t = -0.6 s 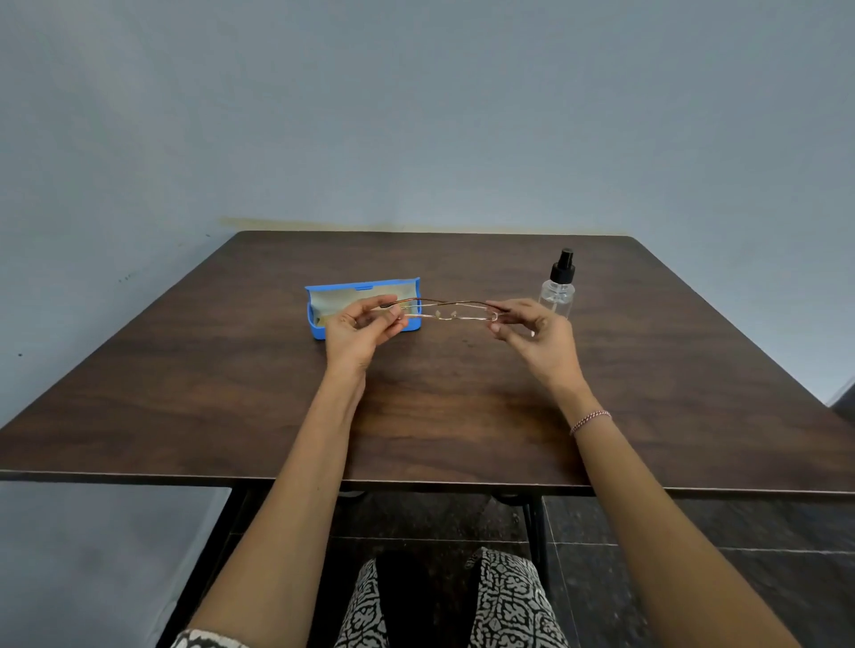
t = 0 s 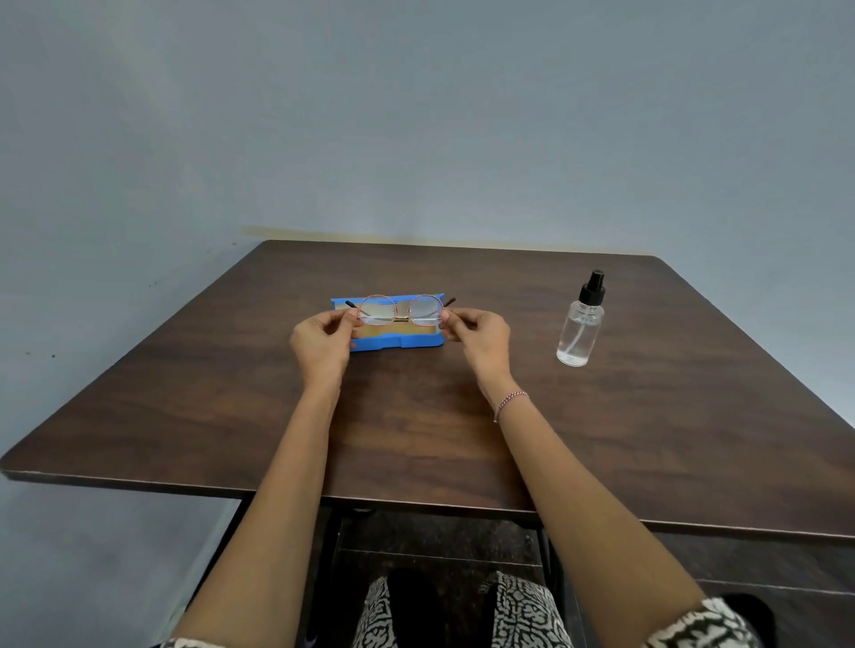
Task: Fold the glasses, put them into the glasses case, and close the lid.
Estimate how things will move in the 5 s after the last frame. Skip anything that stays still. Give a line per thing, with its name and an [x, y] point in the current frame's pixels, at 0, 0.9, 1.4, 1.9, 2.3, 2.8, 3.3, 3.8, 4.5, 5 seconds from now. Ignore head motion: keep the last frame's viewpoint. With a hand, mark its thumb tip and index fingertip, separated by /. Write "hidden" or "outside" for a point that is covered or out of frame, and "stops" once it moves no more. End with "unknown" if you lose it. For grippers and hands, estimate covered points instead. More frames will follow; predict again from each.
thin metal-framed glasses: [401, 311] [390, 323] [388, 320] [386, 322] [385, 324] [391, 326] [394, 332] [395, 332] [399, 330] [421, 319]
blue glasses case: [390, 323] [390, 323] [390, 323] [390, 323] [390, 323] [390, 323] [390, 323] [390, 323] [401, 325] [421, 313]
left hand: [350, 312]/[353, 313] [345, 325]/[344, 321] [344, 319]/[344, 319] [346, 322]/[342, 323] [351, 327]/[331, 320] [355, 324]/[351, 321] [353, 325]/[351, 323] [349, 322]/[349, 321] [340, 290]/[347, 338] [370, 295]/[371, 311]
right hand: [444, 313]/[441, 316] [435, 323]/[440, 313] [425, 320]/[425, 313] [426, 315]/[428, 317] [424, 326]/[422, 315] [428, 323]/[426, 313] [431, 323]/[430, 315] [434, 323]/[435, 316] [458, 290]/[460, 334] [469, 284]/[460, 293]

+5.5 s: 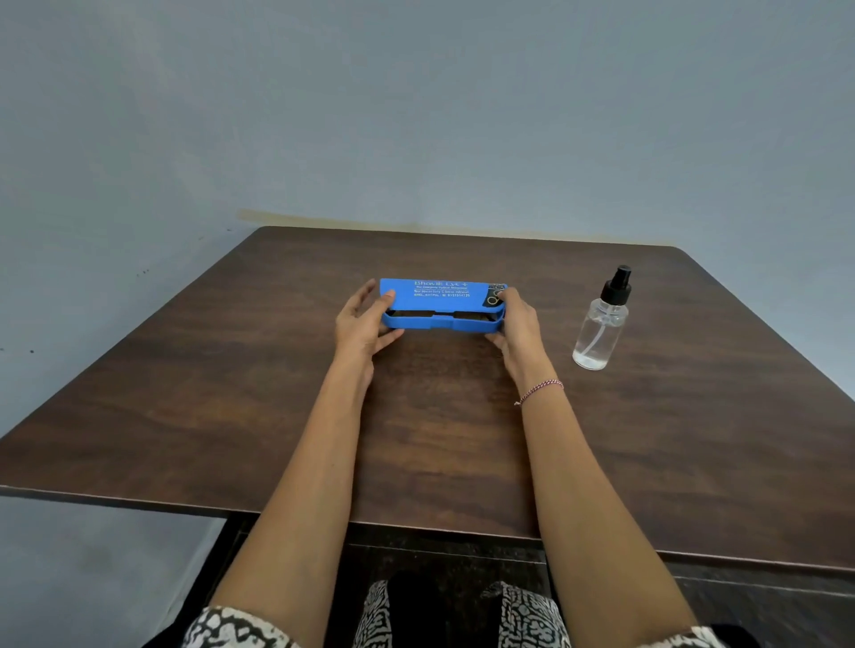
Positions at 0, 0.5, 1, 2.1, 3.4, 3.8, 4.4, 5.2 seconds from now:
blue glasses case: [444, 305] [443, 309] [443, 308] [439, 305] [443, 324] [443, 325] [450, 325] [450, 325]
left hand: [395, 293]/[379, 284] [408, 295]/[384, 283] [411, 303]/[386, 282] [408, 303]/[382, 278] [393, 307]/[383, 308] [395, 309]/[381, 306] [415, 299]/[400, 289] [590, 332]/[577, 318]
right hand: [497, 293]/[487, 295] [479, 296]/[479, 304] [480, 300]/[483, 304] [477, 296]/[491, 302] [484, 307]/[502, 305] [487, 307]/[499, 311] [506, 290]/[518, 293] [587, 341]/[603, 328]

